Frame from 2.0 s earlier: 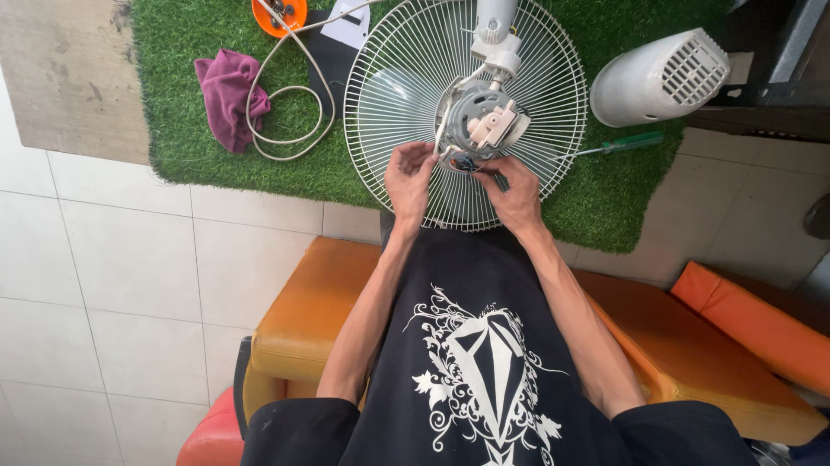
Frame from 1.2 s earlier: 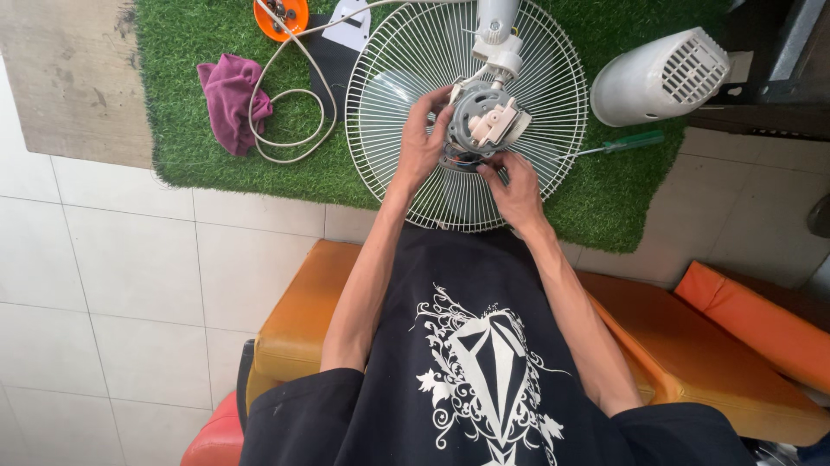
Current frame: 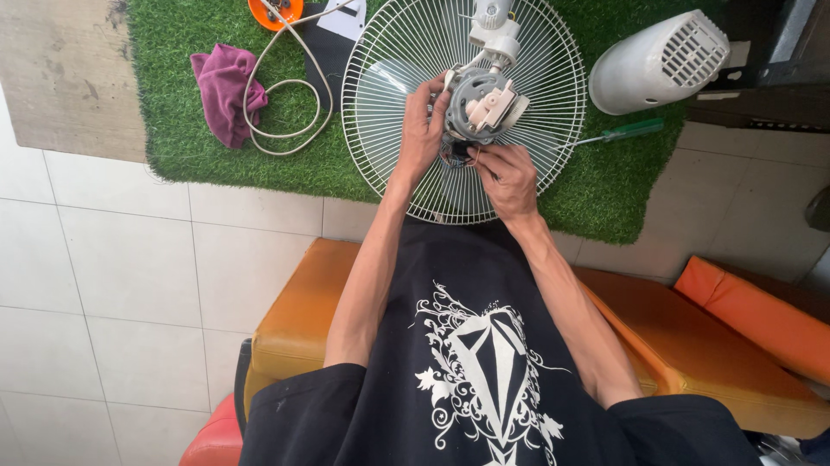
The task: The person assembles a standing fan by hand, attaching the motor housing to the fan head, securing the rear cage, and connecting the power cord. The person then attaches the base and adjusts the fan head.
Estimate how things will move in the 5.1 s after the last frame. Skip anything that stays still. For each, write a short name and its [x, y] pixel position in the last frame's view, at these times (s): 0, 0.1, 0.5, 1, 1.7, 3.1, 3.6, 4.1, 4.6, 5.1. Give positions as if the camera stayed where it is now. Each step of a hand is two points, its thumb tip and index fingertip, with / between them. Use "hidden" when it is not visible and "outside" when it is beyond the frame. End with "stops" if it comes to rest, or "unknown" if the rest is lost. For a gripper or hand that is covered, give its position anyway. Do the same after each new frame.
left hand: [448, 95]/[448, 88] [447, 95]/[448, 86] [446, 98]/[448, 92] [445, 99]/[448, 86] [446, 98]/[447, 82] [460, 156]/[454, 108] [459, 154]/[451, 103] [453, 152]/[450, 98] [448, 145]/[446, 96] [445, 153]/[445, 99]
right hand: [473, 161]/[474, 151] [470, 159]/[473, 151] [474, 159]/[480, 149] [481, 158]/[482, 145] [470, 155]/[478, 148] [478, 162]/[485, 153] [469, 161]/[491, 148] [467, 151]/[473, 147] stops

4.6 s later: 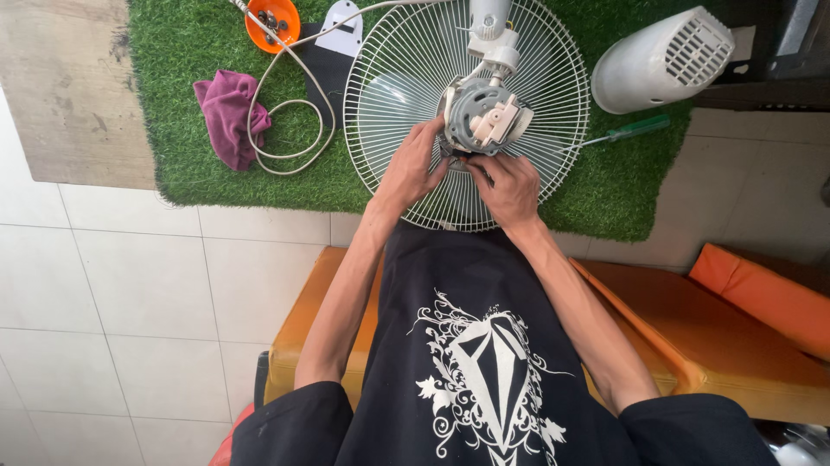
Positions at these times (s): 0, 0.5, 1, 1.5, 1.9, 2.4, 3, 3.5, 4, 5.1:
white vented motor cover: [661, 62] [661, 62] [661, 62] [661, 62] [661, 62] [661, 62] [660, 57] [646, 137] [520, 149] [501, 129]
white fan with wire cage: [467, 109] [463, 109] [462, 110] [466, 112] [462, 111] [470, 103] [478, 94] [472, 95] [489, 87] [492, 67]
left hand: [448, 162]/[443, 115] [445, 170]/[442, 118] [439, 163]/[441, 118] [433, 161]/[443, 119] [447, 171]/[442, 121] [447, 161]/[447, 121] [469, 173]/[451, 116] [464, 164]/[453, 116] [464, 167]/[468, 121] [465, 155]/[456, 117]
right hand: [468, 167]/[474, 162] [471, 172]/[470, 164] [457, 185]/[447, 165] [457, 174]/[463, 168] [453, 170]/[460, 162] [501, 169]/[505, 167] [645, 42]/[731, 25] [659, 184]/[749, 135] [468, 176]/[561, 127] [580, 107]/[536, 87]

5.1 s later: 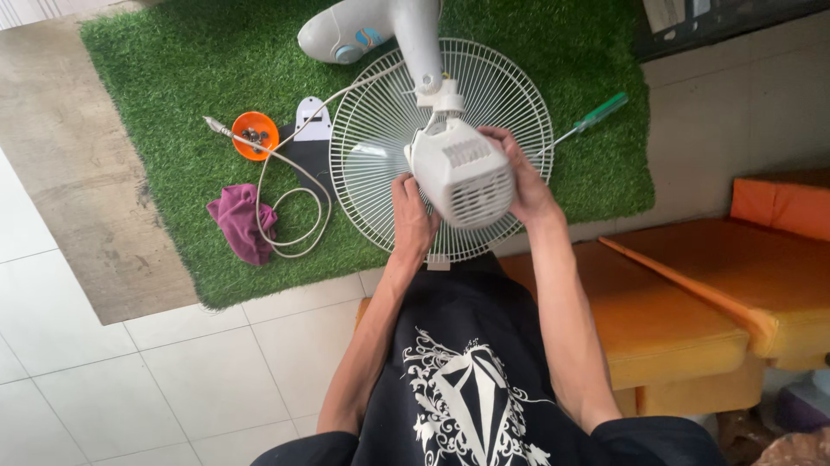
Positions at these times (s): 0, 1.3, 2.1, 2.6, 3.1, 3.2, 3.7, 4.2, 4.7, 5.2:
white vented motor cover: [460, 173] [434, 193] [437, 197] [446, 192] [426, 190] [424, 189] [422, 184] [419, 182] [423, 181] [406, 168]
white fan with wire cage: [438, 122] [420, 128] stops
left hand: [441, 202]/[420, 174] [434, 204]/[399, 166] [432, 207]/[392, 174] [439, 215]/[403, 181] [463, 211]/[434, 185] [462, 215]/[432, 191] [463, 213]/[436, 188] [462, 214]/[430, 188] [464, 216]/[422, 188] [457, 208]/[400, 186]
right hand: [511, 145]/[475, 132] [479, 187]/[502, 130] [472, 158]/[472, 137] [477, 143]/[469, 143] [473, 149]/[468, 136] [475, 146]/[467, 136] [473, 151]/[463, 148] [470, 151]/[468, 145] [478, 140]/[470, 142] [480, 138]/[476, 133]

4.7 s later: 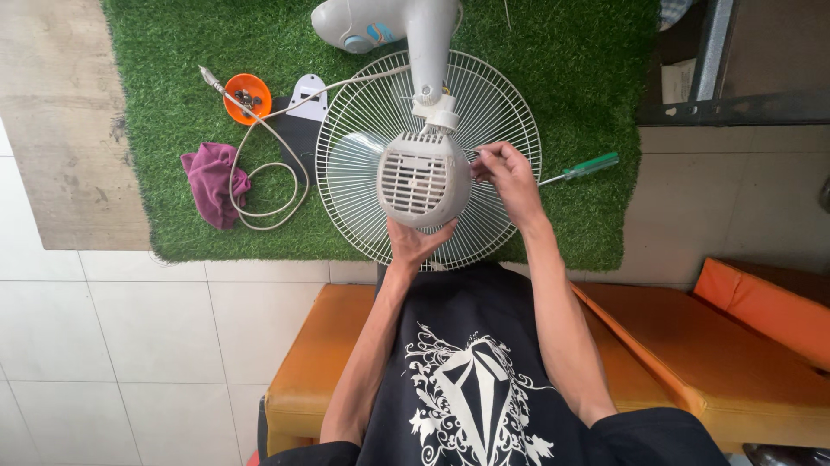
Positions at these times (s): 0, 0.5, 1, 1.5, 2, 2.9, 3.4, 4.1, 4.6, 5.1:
white vented motor cover: [423, 180] [409, 163] [329, 120] [381, 121] [395, 122] [470, 164] [473, 184] [436, 188] [424, 179] [427, 184]
left hand: [454, 222]/[420, 186] [449, 214]/[398, 179] [375, 169]/[351, 155] [411, 174]/[385, 160] [424, 176]/[393, 156] [471, 220]/[413, 154] [464, 228]/[410, 170] [451, 224]/[386, 172] [377, 185]/[370, 158] [384, 169]/[407, 166]
right hand: [483, 153]/[476, 153] [486, 151]/[482, 146] [481, 155]/[481, 148] [475, 158]/[475, 150] [469, 155]/[469, 140] [521, 160]/[482, 145] [508, 136]/[490, 168] [432, 232]/[483, 141] [426, 232]/[458, 143] [435, 239]/[452, 144]

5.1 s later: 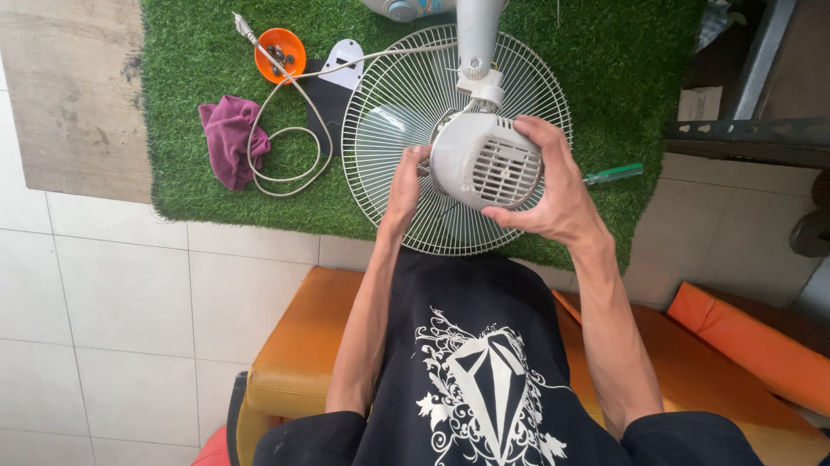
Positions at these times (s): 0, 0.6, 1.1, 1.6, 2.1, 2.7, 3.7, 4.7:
white vented motor cover: [485, 160] [478, 161] [477, 159] [474, 162] [467, 165] [465, 166] [462, 167] [478, 144]
left hand: [419, 146]/[439, 147] [427, 181]/[422, 153] [444, 206]/[438, 191] [438, 188]/[433, 185] [425, 176]/[429, 169] [457, 204]/[429, 175] [451, 199]/[428, 171] [453, 196]/[431, 142]
right hand: [484, 218]/[520, 122] [471, 213]/[513, 113] [474, 211]/[510, 111] [470, 214]/[509, 118] [461, 216]/[500, 126] [462, 215]/[492, 122] [464, 216]/[492, 128] [477, 210]/[495, 122]

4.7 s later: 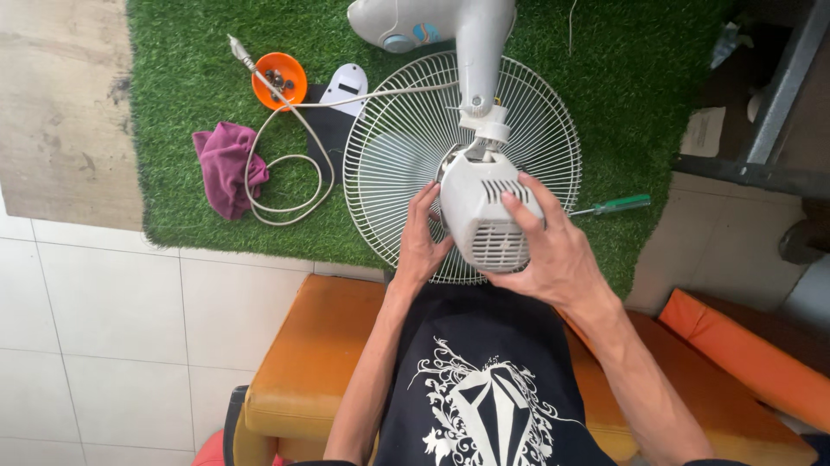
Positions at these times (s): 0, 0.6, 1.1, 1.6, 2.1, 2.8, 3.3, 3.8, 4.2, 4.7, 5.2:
left hand: [457, 236]/[436, 184] [461, 239]/[438, 185] [432, 194]/[434, 174] [442, 173]/[439, 163] [446, 173]/[447, 162] [467, 215]/[461, 165] [459, 211]/[456, 166] [454, 215]/[454, 168] [450, 219]/[451, 169] [456, 217]/[460, 166] [463, 219]/[465, 163]
right hand: [483, 270]/[507, 195] [474, 263]/[508, 181] [482, 261]/[499, 174] [485, 268]/[498, 186] [483, 261]/[483, 175] [498, 229]/[535, 152] [504, 177]/[498, 168] [503, 171]/[498, 165] [507, 168]/[501, 175] [504, 143]/[506, 155] [504, 124]/[490, 150]

